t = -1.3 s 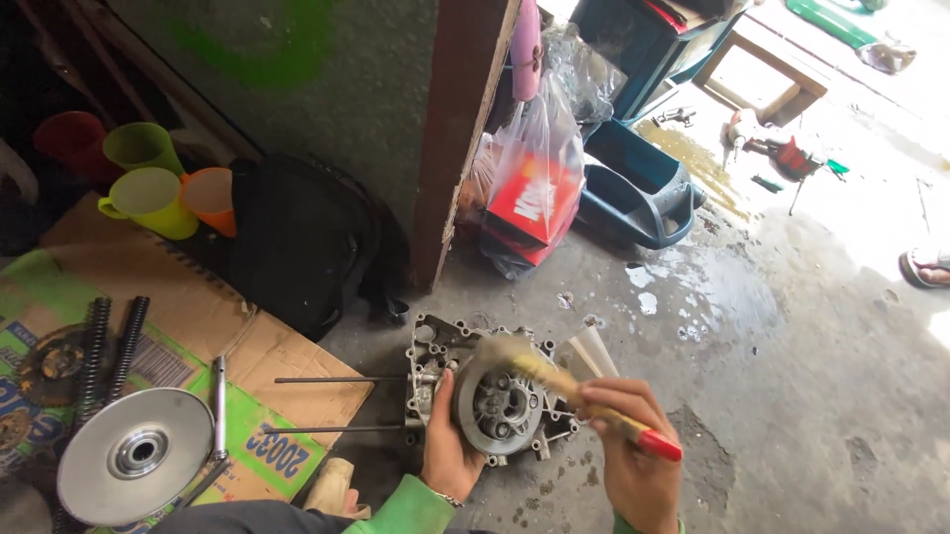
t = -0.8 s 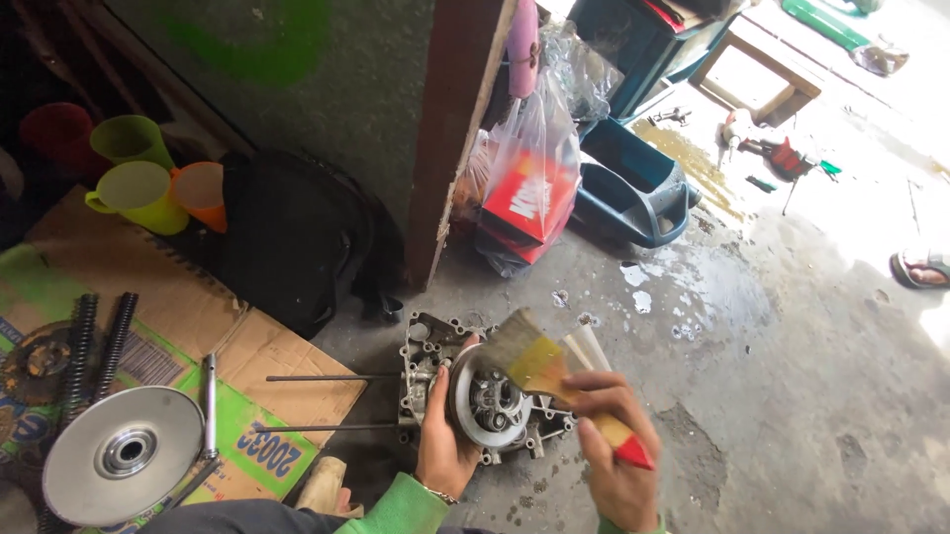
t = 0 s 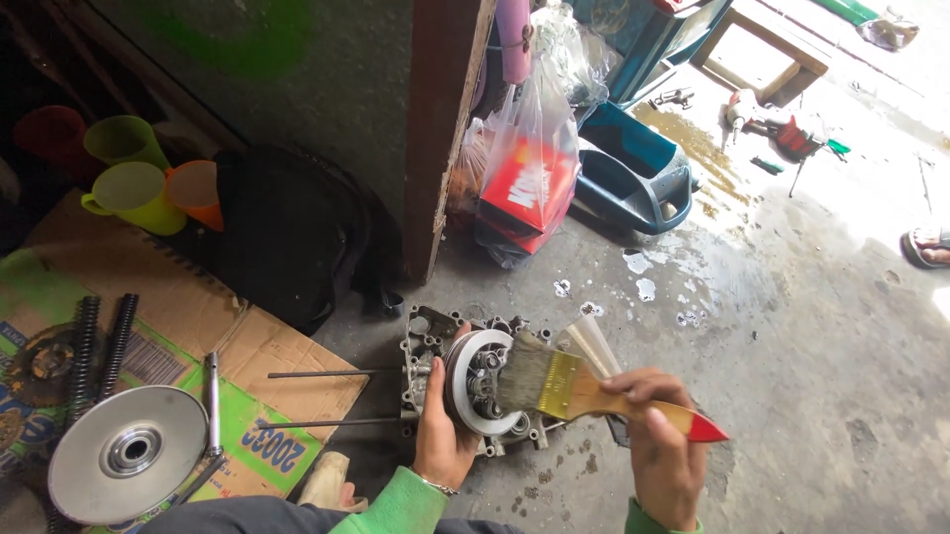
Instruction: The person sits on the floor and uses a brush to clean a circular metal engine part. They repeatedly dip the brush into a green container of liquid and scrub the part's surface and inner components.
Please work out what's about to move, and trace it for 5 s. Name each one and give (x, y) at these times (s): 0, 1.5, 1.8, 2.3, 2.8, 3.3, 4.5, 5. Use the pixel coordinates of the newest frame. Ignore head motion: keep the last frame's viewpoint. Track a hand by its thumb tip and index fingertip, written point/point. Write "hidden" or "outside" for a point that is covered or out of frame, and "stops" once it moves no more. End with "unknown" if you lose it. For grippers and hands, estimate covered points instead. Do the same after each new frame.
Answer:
wooden paintbrush with red handle tip: (601, 396) (610, 410) (585, 410) (612, 390) (576, 395) (591, 393) (600, 409) (609, 393)
round metal clutch assembly: (485, 381) (486, 383) (488, 387) (486, 382) (478, 380) (471, 381) stops
left hand: (437, 359)/(468, 326) (436, 358)/(469, 331) (439, 358)/(471, 331) (436, 357)/(470, 330) (429, 359)/(462, 333) (423, 361)/(455, 333) (411, 364)/(446, 346) (413, 364)/(441, 337)
right hand: (646, 414)/(633, 405) (641, 397)/(633, 403) (625, 393)/(615, 402) (651, 374)/(637, 387) (628, 388)/(607, 396) (621, 379)/(603, 390) (647, 373)/(621, 399) (664, 376)/(639, 391)

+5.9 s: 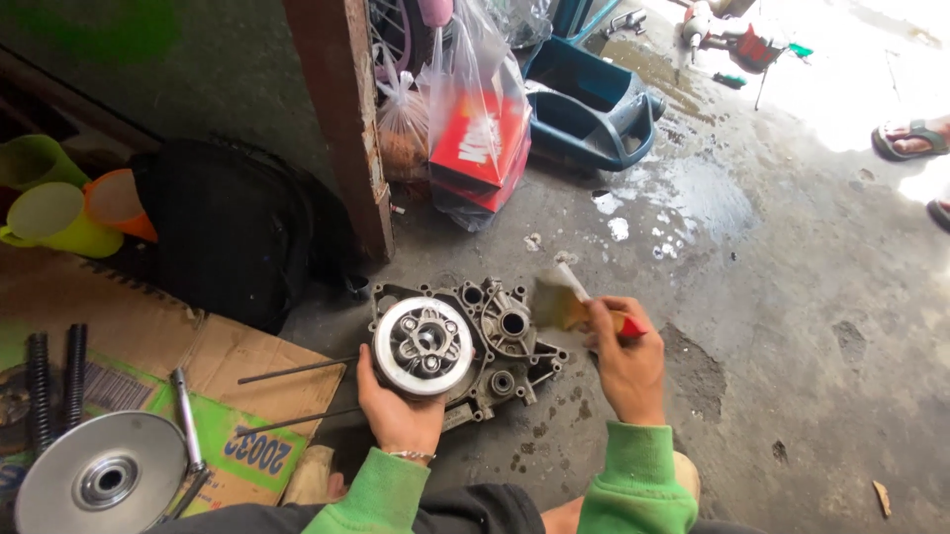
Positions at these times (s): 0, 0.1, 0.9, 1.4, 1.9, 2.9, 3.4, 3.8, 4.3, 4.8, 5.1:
wooden paintbrush with red handle tip: (586, 313) (575, 305) (574, 329) (576, 331) (576, 332) (560, 318) (561, 320) (546, 327) (552, 322) (560, 304) (530, 308)
left hand: (366, 346)/(398, 321) (367, 345)/(397, 322) (368, 346)/(395, 314) (371, 344)/(398, 310) (372, 344)/(397, 310) (368, 325)/(397, 309) (369, 325)/(399, 310) (371, 327)/(399, 312) (376, 344)/(400, 309) (375, 343)/(399, 308) (374, 336)/(399, 317)
right hand: (592, 310)/(587, 310) (579, 308)/(573, 299) (583, 314)/(569, 320) (585, 315)/(573, 319) (583, 321)/(575, 322) (581, 305)/(567, 311) (585, 306)/(573, 310) (567, 314)/(558, 318) (574, 307)/(561, 314) (589, 296)/(569, 299) (550, 295)/(535, 300)

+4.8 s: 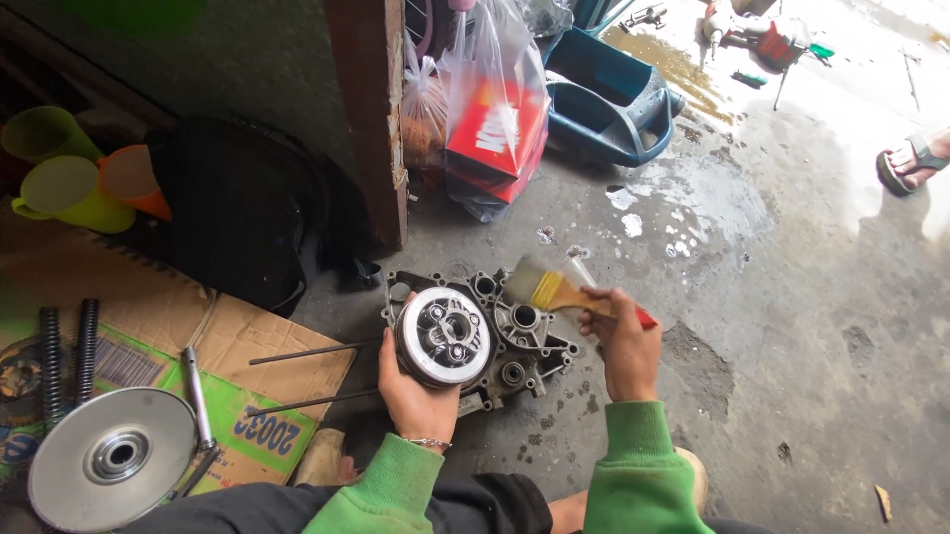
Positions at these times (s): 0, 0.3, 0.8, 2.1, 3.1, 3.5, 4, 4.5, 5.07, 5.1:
wooden paintbrush with red handle tip: (576, 298) (545, 301) (587, 323) (534, 401) (583, 402) (574, 388) (536, 402) (558, 401) (631, 346) (631, 346)
round metal clutch assembly: (445, 337) (444, 339) (403, 399) (417, 394) (430, 381) (431, 385) (432, 380) stops
left hand: (390, 330)/(415, 296) (389, 322)/(414, 305) (344, 403)/(378, 367) (353, 386)/(383, 362) (372, 384)/(398, 339) (371, 369)/(397, 350) (374, 363)/(394, 342) (379, 369)/(398, 341) stops
right hand: (606, 291)/(585, 294) (565, 289)/(550, 293) (625, 310)/(596, 317) (546, 387)/(547, 401) (590, 387)/(582, 388) (565, 374)/(559, 372) (530, 396)/(520, 389) (549, 381)/(552, 385) (643, 343)/(634, 334) (642, 346)/(634, 336)

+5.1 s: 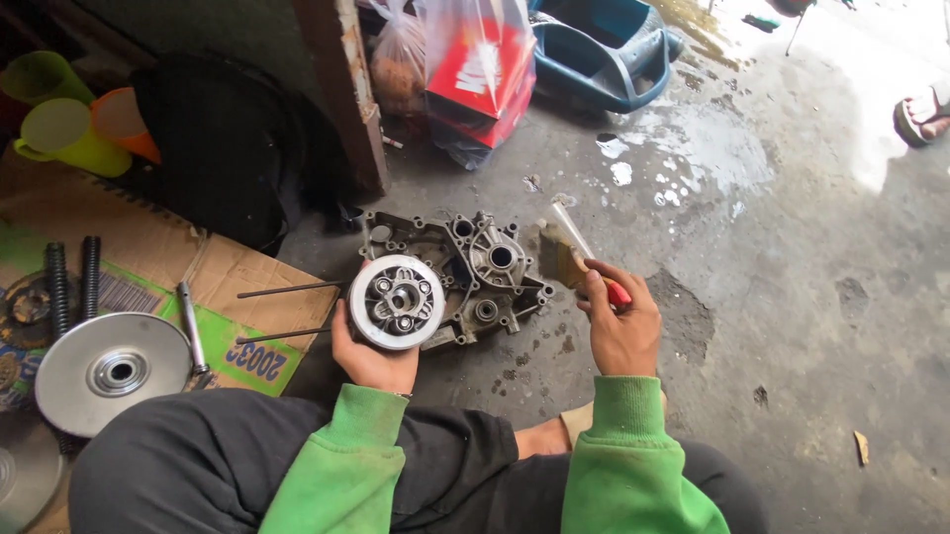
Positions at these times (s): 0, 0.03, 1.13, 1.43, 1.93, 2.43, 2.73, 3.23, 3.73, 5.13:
wooden paintbrush with red handle tip: (585, 273) (586, 274) (561, 233) (555, 254) (511, 267) (540, 246) (531, 281) (519, 313) (536, 292) (546, 257)
round metal clutch assembly: (396, 303) (397, 302) (398, 302) (408, 298) (417, 301) (419, 305) (416, 307) (422, 307) (420, 304) (431, 302)
left hand: (339, 289)/(360, 272) (339, 288)/(362, 272) (342, 302)/(370, 263) (352, 295)/(381, 259) (362, 289)/(391, 256) (364, 289)/(399, 256) (362, 290)/(397, 255) (366, 289)/(408, 253) (367, 287)/(403, 252) (379, 286)/(410, 254)
right hand: (596, 269)/(589, 262) (596, 273)/(591, 265) (582, 226)/(581, 223) (585, 232)/(572, 244) (546, 236)/(533, 243) (583, 230)/(572, 234) (564, 245)/(551, 261) (543, 257)/(536, 273) (578, 243)/(568, 249) (600, 230)/(591, 237)

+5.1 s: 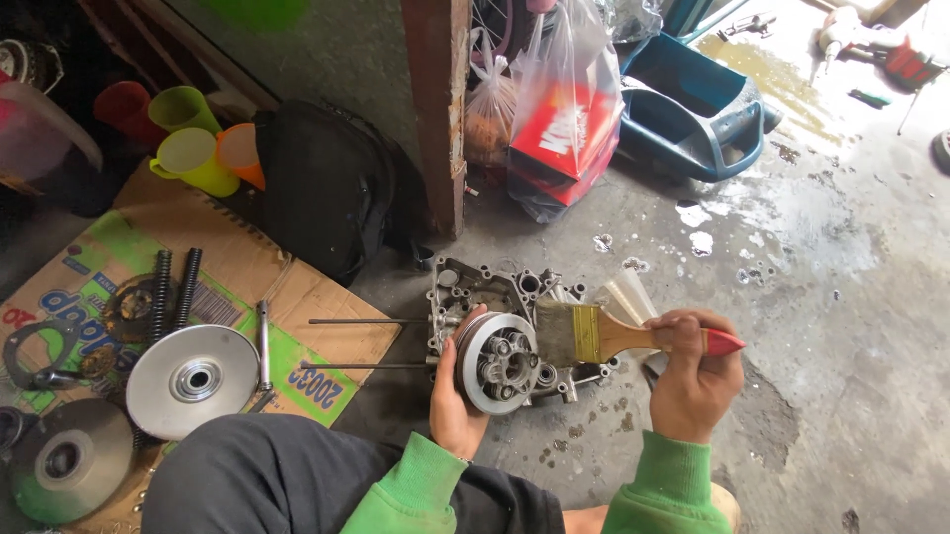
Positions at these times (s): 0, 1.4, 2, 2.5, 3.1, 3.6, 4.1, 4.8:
wooden paintbrush with red handle tip: (626, 337) (618, 339) (584, 354) (580, 349) (562, 339) (599, 335) (601, 332) (558, 379)
round metal clutch assembly: (497, 362) (489, 360) (487, 358) (488, 357) (478, 355) (480, 357) (481, 391) (453, 432)
left hand: (449, 339)/(482, 308) (436, 339)/(472, 308) (437, 338)/(467, 307) (437, 341)/(463, 308) (426, 339)/(453, 307) (430, 341)/(447, 310) (442, 378)/(466, 348) (385, 418)/(436, 385)
right hand: (691, 319)/(679, 323) (680, 315)/(668, 322) (637, 330)/(627, 334) (619, 323)/(614, 327) (604, 334)/(586, 329) (652, 307)/(635, 318) (675, 309)/(643, 315) (587, 340)/(574, 352)

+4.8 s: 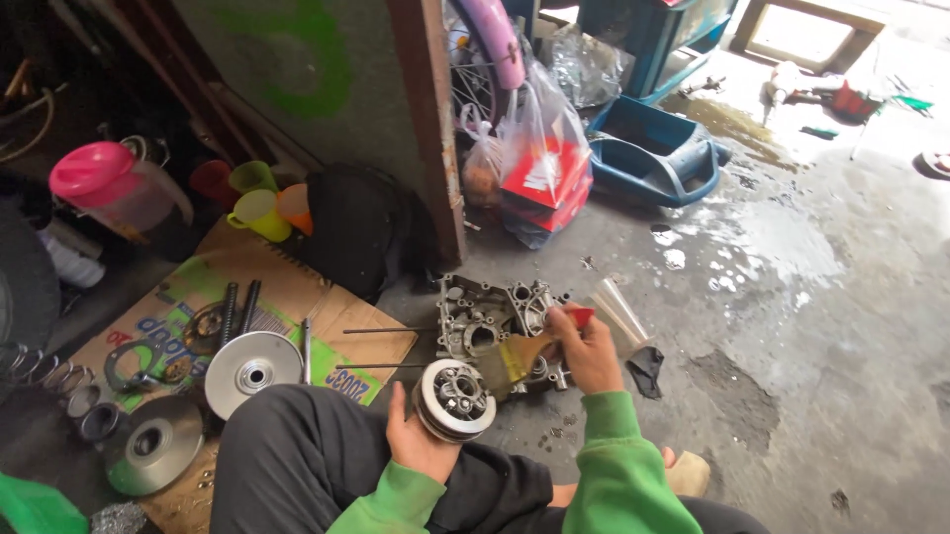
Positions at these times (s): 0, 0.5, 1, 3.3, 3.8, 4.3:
wooden paintbrush with red handle tip: (533, 347) (520, 378) (551, 377) outside outside outside
round metal clutch assembly: (454, 399) (454, 400) (434, 414) hidden hidden hidden
right hand: (552, 313)/(545, 326) (544, 330)/(533, 343) (581, 334)/(571, 356) outside outside outside

